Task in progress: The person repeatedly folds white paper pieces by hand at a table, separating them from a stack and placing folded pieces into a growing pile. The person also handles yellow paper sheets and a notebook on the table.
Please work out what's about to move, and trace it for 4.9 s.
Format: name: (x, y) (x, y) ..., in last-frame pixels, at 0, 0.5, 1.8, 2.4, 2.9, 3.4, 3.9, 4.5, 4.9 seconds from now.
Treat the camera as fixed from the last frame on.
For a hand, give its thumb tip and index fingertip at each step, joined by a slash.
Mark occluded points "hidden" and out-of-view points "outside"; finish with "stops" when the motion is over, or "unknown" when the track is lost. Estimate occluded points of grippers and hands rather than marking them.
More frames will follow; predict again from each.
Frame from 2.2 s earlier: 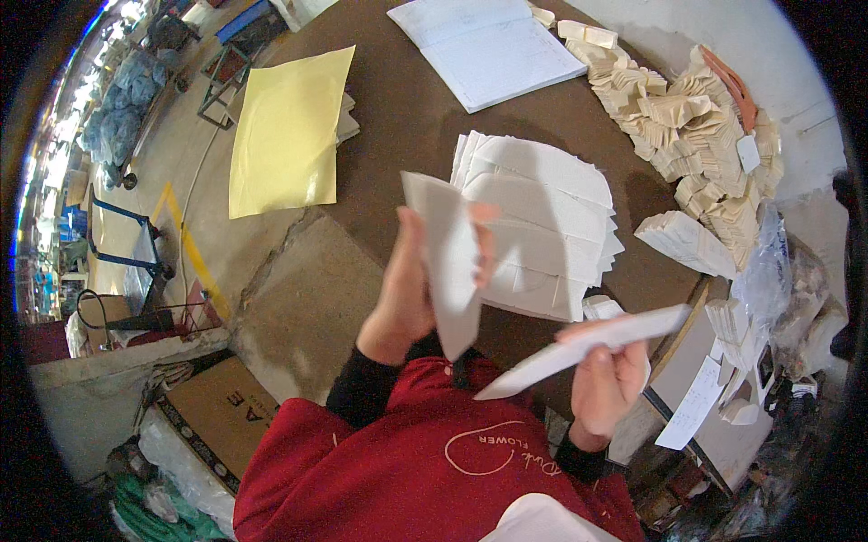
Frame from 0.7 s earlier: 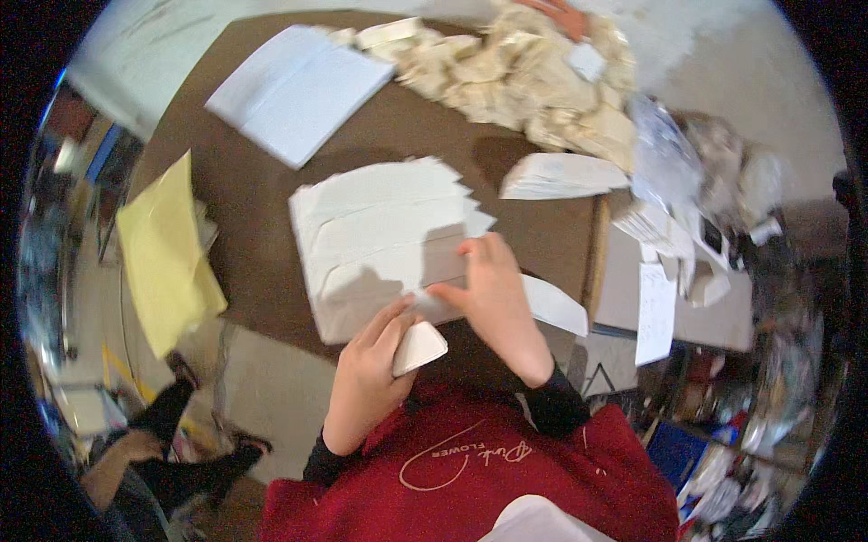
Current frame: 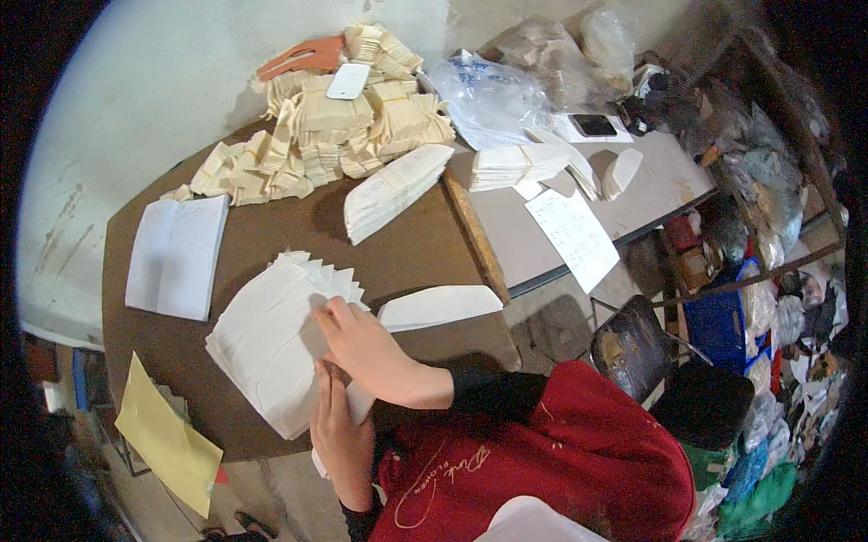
bundle of white paper strips: (355, 406) (364, 402) (244, 412) (266, 376) (274, 422) (302, 420) (281, 444) (283, 423) (282, 428)
curved white paper strip: hidden hidden (286, 351) (479, 226) (297, 426) (305, 419) hidden hidden hidden
curved white paper strip: hidden hidden hidden (273, 329) (273, 329) (273, 329) (261, 331) (296, 285) (416, 201)
left hand: (360, 402)/(331, 364) (366, 404)/(337, 366) (264, 399)/(234, 390) (287, 375)/(249, 367) (219, 445)/(264, 368) (253, 413)/(296, 369) (258, 424)/(265, 400) (237, 423)/(258, 381) (240, 427)/(262, 384)
right hand: (333, 341)/(332, 321) (337, 347)/(336, 315) (277, 371)/(310, 361) (526, 131)/(521, 171) (295, 389)/(257, 362) (287, 394)/(257, 383) (260, 357)/(238, 339) (278, 281)/(280, 274) (379, 181)/(378, 155)

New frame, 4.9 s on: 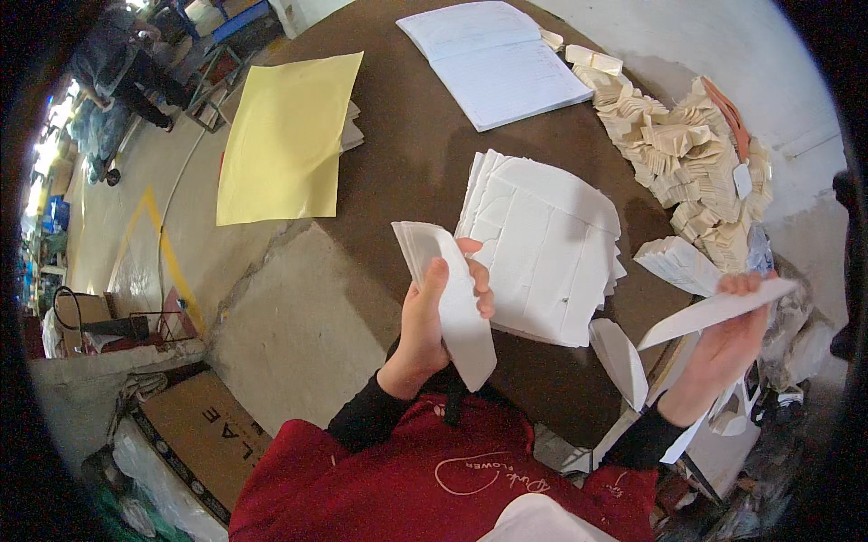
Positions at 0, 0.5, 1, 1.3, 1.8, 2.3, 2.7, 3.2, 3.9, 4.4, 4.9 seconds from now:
bundle of white paper strips: (452, 301) (476, 331) (470, 327) (452, 305) (463, 303) (488, 326) (471, 312) (469, 308) (458, 303) (497, 321) (505, 332)
curved white paper strip: (715, 310) (481, 335) (492, 337) (562, 311) (595, 351) (493, 329) hidden hidden hidden hidden hidden
curved white paper strip: (559, 188) (559, 188) (559, 188) (559, 188) (559, 188) (559, 188) (559, 188) (567, 146) (719, 263) (549, 343) (509, 333)
left hand: (420, 253)/(477, 246) (476, 301)/(498, 275) (459, 286)/(503, 277) (423, 258)/(493, 252) (414, 257)/(497, 253) (481, 290)/(514, 272) (488, 272)/(505, 267) (486, 275)/(499, 266) (461, 250)/(484, 252) (466, 261)/(531, 270) (478, 274)/(527, 279)
right hand: (740, 289)/(750, 274) (499, 314)/(498, 269) (514, 315)/(510, 272) (590, 291)/(608, 245) (627, 316)/(647, 279) (514, 311)/(513, 269) (524, 236)/(538, 188) (570, 149)/(558, 150) (803, 249)/(795, 247) (579, 311)/(579, 252) (534, 306)/(529, 260)

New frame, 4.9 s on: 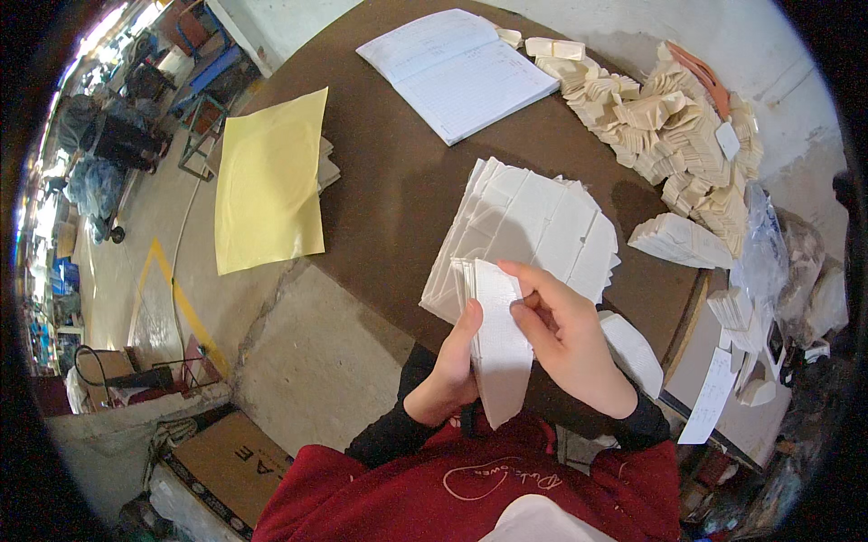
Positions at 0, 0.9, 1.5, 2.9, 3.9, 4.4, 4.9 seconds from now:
bundle of white paper strips: (498, 341) (500, 345) (575, 405) (668, 389) (666, 342) (639, 364) (630, 351)
left hand: (463, 289)/(517, 285) (486, 306)/(511, 283) (553, 419)/(561, 353) (541, 399)/(561, 376) (554, 398)/(575, 392) (563, 403)/(581, 393) (562, 406)/(581, 394)
right hand: (522, 313)/(509, 267) (527, 321)/(543, 258) (609, 422)/(617, 401) (674, 433)/(683, 420) (681, 378)/(687, 357) (666, 385)/(666, 367) (651, 374)/(658, 358)

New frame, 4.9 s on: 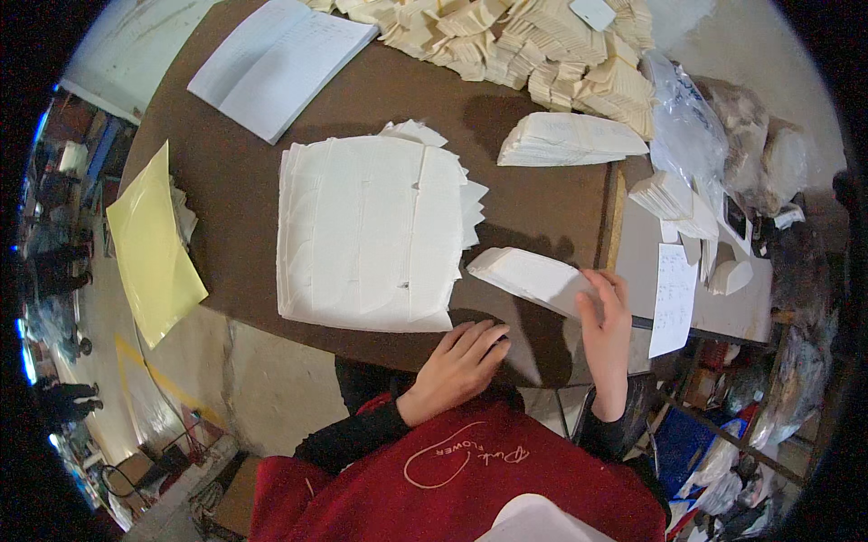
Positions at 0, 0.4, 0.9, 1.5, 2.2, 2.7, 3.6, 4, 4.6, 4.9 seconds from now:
bundle of white paper strips: (542, 282) (499, 296) stops
thin bundle of white paper strips: hidden hidden hidden (488, 213) (465, 284) (334, 278) (321, 273) (383, 293) (373, 305) (329, 312)
curved white paper strip: hidden hidden hidden hidden hidden hidden (407, 264) (439, 388) (377, 304) hidden
left hand: (493, 360)/(505, 343) (499, 375)/(521, 352) (434, 221)/(420, 181) (449, 212)/(424, 167) (462, 313)/(494, 281) (282, 260)/(351, 226) (287, 244)/(319, 213) (326, 246)/(419, 233) (336, 271)/(419, 292) (280, 288)/(360, 270)
right hand: (581, 299)/(584, 278) (575, 289)/(586, 255) (453, 176)/(448, 128) (529, 186)/(525, 143) (465, 253)/(447, 153) (404, 168)/(406, 125) (431, 268)/(435, 265) (480, 341)/(473, 282) (368, 269)/(349, 226) (355, 206)/(348, 162)

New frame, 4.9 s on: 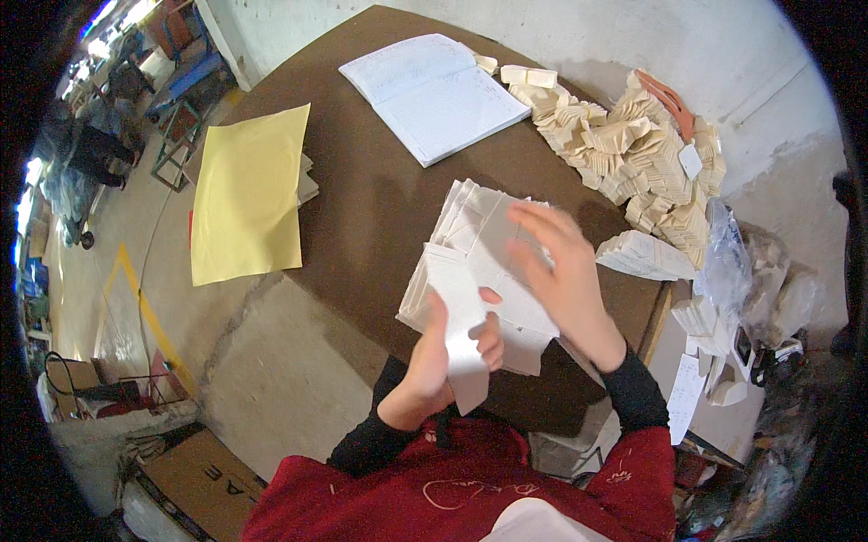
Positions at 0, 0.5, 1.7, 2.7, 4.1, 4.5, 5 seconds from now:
thin bundle of white paper strips: (458, 325) (435, 316) (437, 326) (433, 202) (485, 282) (443, 290) (476, 327)
curved white paper strip: hidden hidden (486, 255) (474, 281) (711, 304) (532, 351) (479, 330)
left hand: (421, 289)/(497, 300) (396, 276)/(459, 278) (395, 286)/(458, 283) (454, 236)/(429, 190) (477, 259)/(524, 244) (398, 271)/(483, 245) (486, 314)/(514, 318)
right hand: (512, 250)/(518, 214) (503, 226)/(516, 197) (502, 214)/(512, 211) (490, 246)/(501, 213) (773, 309)/(792, 290) (578, 317)/(581, 269) (511, 294)/(493, 253)

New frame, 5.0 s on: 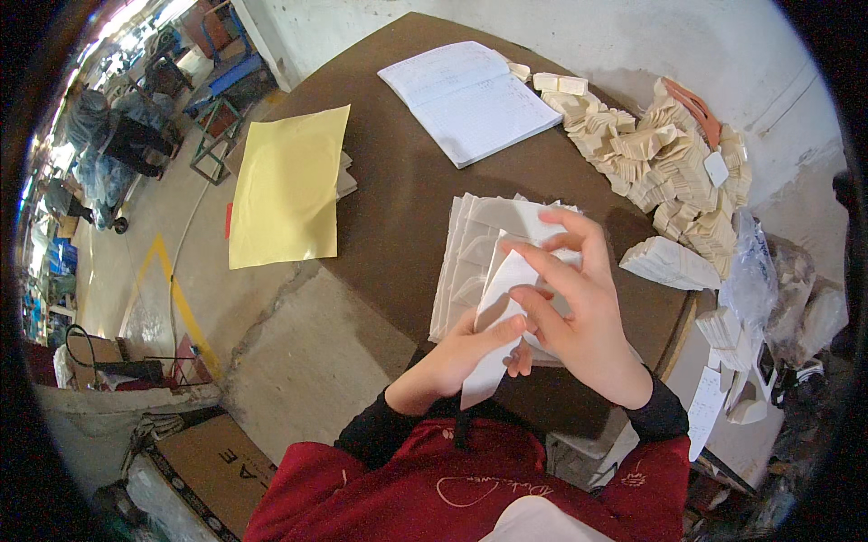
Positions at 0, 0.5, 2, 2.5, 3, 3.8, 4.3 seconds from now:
thin bundle of white paper strips: (498, 318) (481, 302) (522, 344) (470, 293) (535, 348) (540, 332) (464, 295)
curved white paper strip: (500, 321) (555, 411) (527, 338) (580, 415) (541, 349) hidden hidden
left hand: (508, 306)/(537, 314) (443, 260)/(522, 275) (513, 326)/(551, 322) (437, 256)/(518, 264) (496, 305)/(568, 339) (548, 344)/(565, 326) (410, 317)/(479, 235)
right hand: (532, 287)/(516, 246) (578, 344)/(578, 318) (549, 328)/(556, 307) (621, 418)/(640, 404) (565, 308)/(573, 281) (546, 308)/(569, 244) (500, 363)/(530, 312)

